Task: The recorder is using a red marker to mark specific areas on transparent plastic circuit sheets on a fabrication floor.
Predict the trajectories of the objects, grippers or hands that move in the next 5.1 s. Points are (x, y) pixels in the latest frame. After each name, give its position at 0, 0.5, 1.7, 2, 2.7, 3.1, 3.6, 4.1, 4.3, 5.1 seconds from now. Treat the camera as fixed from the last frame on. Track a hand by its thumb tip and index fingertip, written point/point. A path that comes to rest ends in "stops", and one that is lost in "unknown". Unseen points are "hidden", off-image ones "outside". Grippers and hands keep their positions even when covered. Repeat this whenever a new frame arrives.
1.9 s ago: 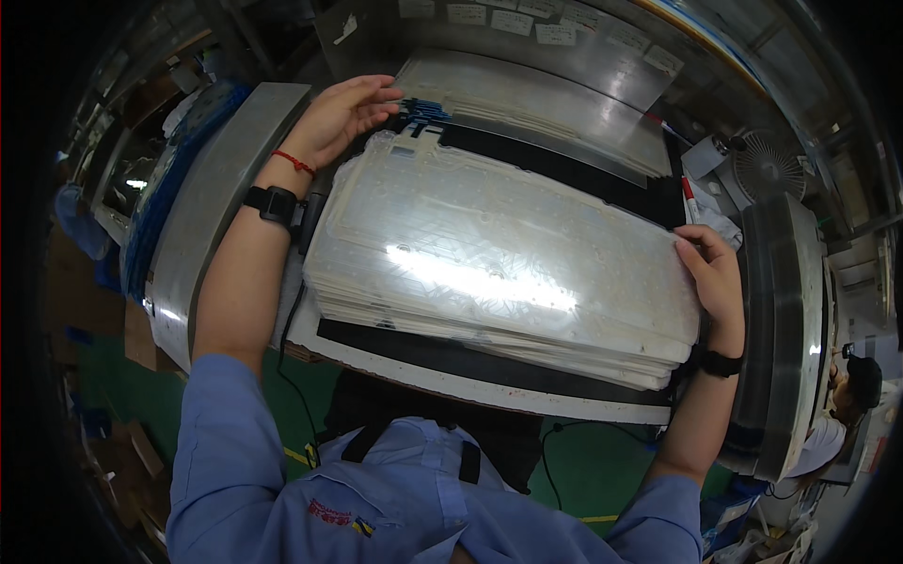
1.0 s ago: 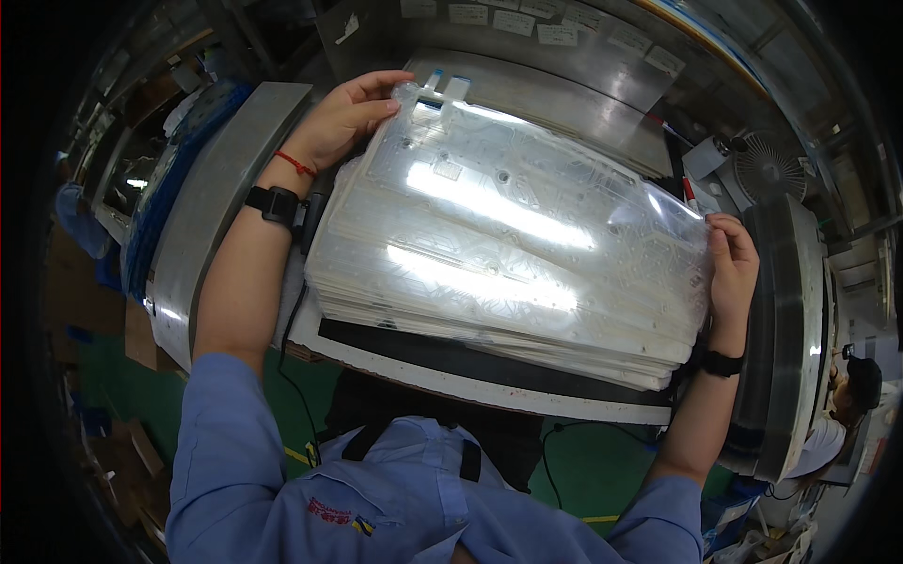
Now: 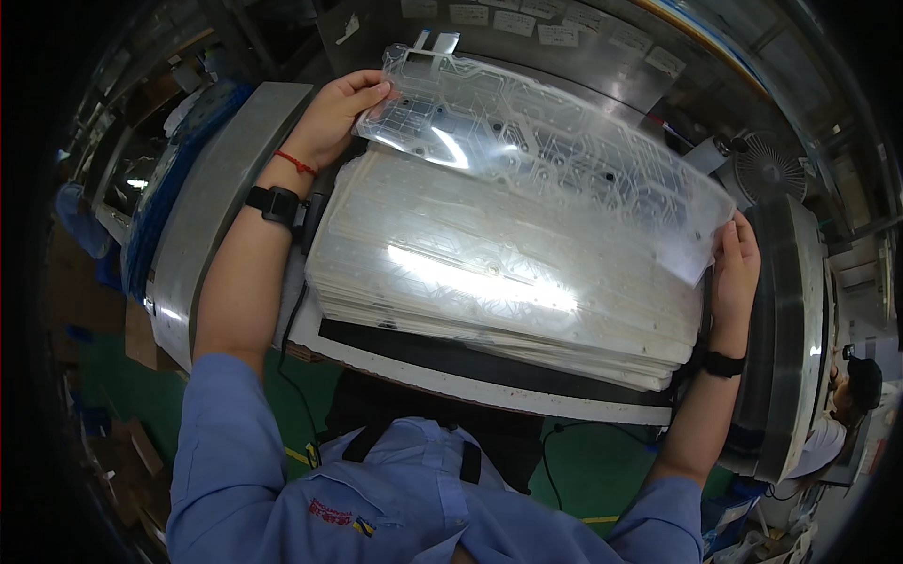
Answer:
transparent circuit sheet: (557, 147) (575, 144) (547, 113) (539, 102) hidden hidden hidden hidden hidden hidden
transparent circuit sheet: (522, 226) (522, 226) (522, 226) (529, 218) (554, 164) (563, 135) (550, 155) (562, 155) (559, 138) (541, 106)
left hand: (385, 83)/(397, 82) (371, 77)/(385, 65) (371, 77)/(390, 74) (373, 74)/(388, 75) (397, 95)/(410, 91) (381, 87)/(398, 84) (378, 87)/(394, 82) (393, 93)/(411, 96) (382, 83)/(399, 84) (381, 81)/(397, 84)
right hand: (728, 222)/(717, 213) (742, 221)/(726, 214) (725, 223)/(725, 205) (688, 239)/(681, 233) (725, 224)/(720, 213) (727, 225)/(715, 221) (727, 222)/(726, 209) (724, 226)/(728, 207) (726, 226)/(726, 206) (696, 238)/(692, 230)

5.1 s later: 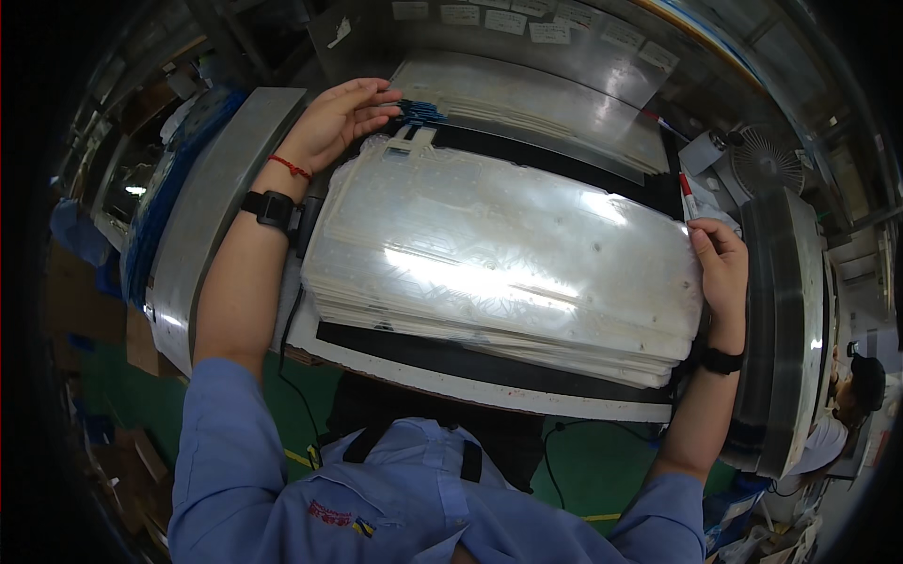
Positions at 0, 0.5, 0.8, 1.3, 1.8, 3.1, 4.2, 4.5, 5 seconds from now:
transparent circuit sheet: (525, 226) (528, 224) (539, 215) (552, 159) (564, 125) (535, 102) hidden hidden hidden
transparent circuit sheet: hidden hidden hidden hidden (524, 230) (524, 230) (544, 145) (549, 145) (554, 148)
left hand: (372, 83)/(388, 85) (372, 83)/(388, 86) (368, 74)/(400, 92) (397, 109)/(411, 106) (375, 89)/(392, 83) (364, 80)/(379, 76) (379, 86)/(392, 91) (370, 78)/(386, 84) (378, 84)/(391, 83)
right hand: (694, 232)/(689, 224) (704, 226)/(701, 218) (716, 224)/(712, 219) (727, 218)/(722, 209) (729, 218)/(716, 216) (698, 223)/(695, 209) (718, 219)/(707, 215) (727, 220)/(715, 220) (722, 220)/(728, 198)

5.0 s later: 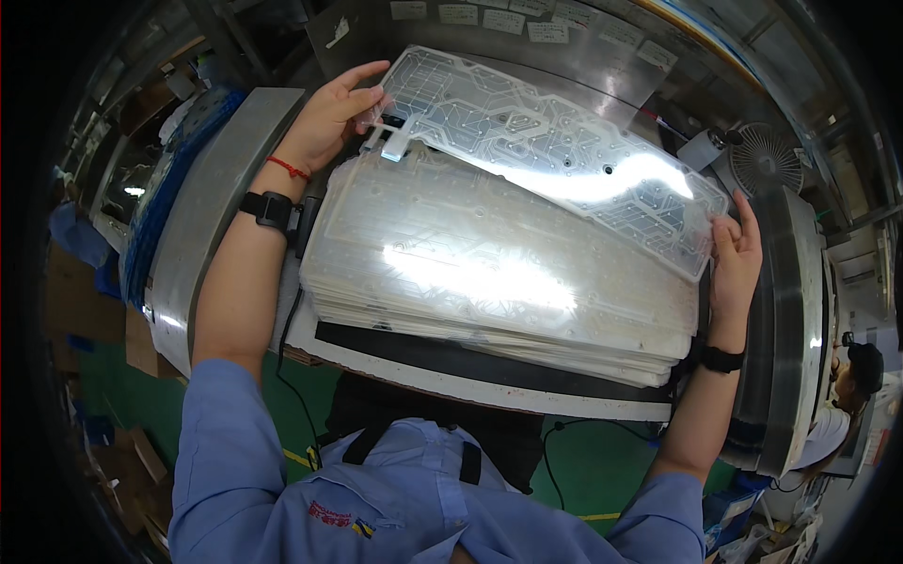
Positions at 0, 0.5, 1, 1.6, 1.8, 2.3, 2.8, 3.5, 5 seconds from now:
transparent circuit sheet: (553, 148) (552, 138) (533, 102) hidden hidden hidden hidden hidden hidden
transparent circuit sheet: (516, 237) (516, 237) (520, 228) (542, 176) (546, 165) (558, 129) (551, 154) (534, 101) (532, 97)
transparent circuit sheet: hidden hidden hidden hidden hidden (520, 229) (520, 229) (520, 229) (537, 195)
left hand: (377, 84)/(390, 83) (376, 89)/(390, 91) (370, 79)/(389, 82) (387, 96)/(406, 105) (390, 101)/(402, 104) (364, 75)/(382, 82) (380, 87)/(393, 79) (363, 78)/(378, 73) (386, 98)/(397, 95)
right hand: (721, 219)/(727, 197) (722, 220)/(727, 197) (689, 229)/(681, 219) (715, 222)/(713, 215) (722, 217)/(717, 210) (730, 218)/(718, 218) (723, 221)/(727, 200) (726, 217)/(721, 198) (718, 218)/(710, 212)

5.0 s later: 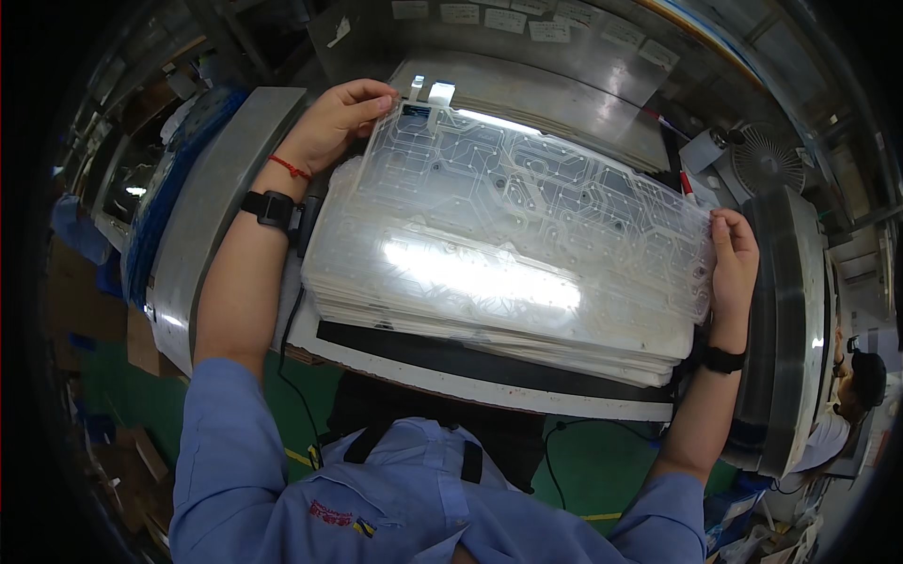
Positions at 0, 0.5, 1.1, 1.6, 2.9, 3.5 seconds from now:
transparent circuit sheet: (539, 195) (550, 158) (573, 120) (550, 158) (542, 212) (534, 213)
left hand: (387, 97)/(398, 95) (393, 105)/(404, 104) (374, 83)/(387, 73) (383, 90)/(397, 82) (477, 296)/(509, 234) (472, 328)/(494, 264)
right hand: (719, 218)/(711, 212) (731, 215)/(719, 211) (741, 218)/(727, 212) (721, 223)/(732, 194) (714, 224)/(719, 196) (725, 224)/(732, 196)

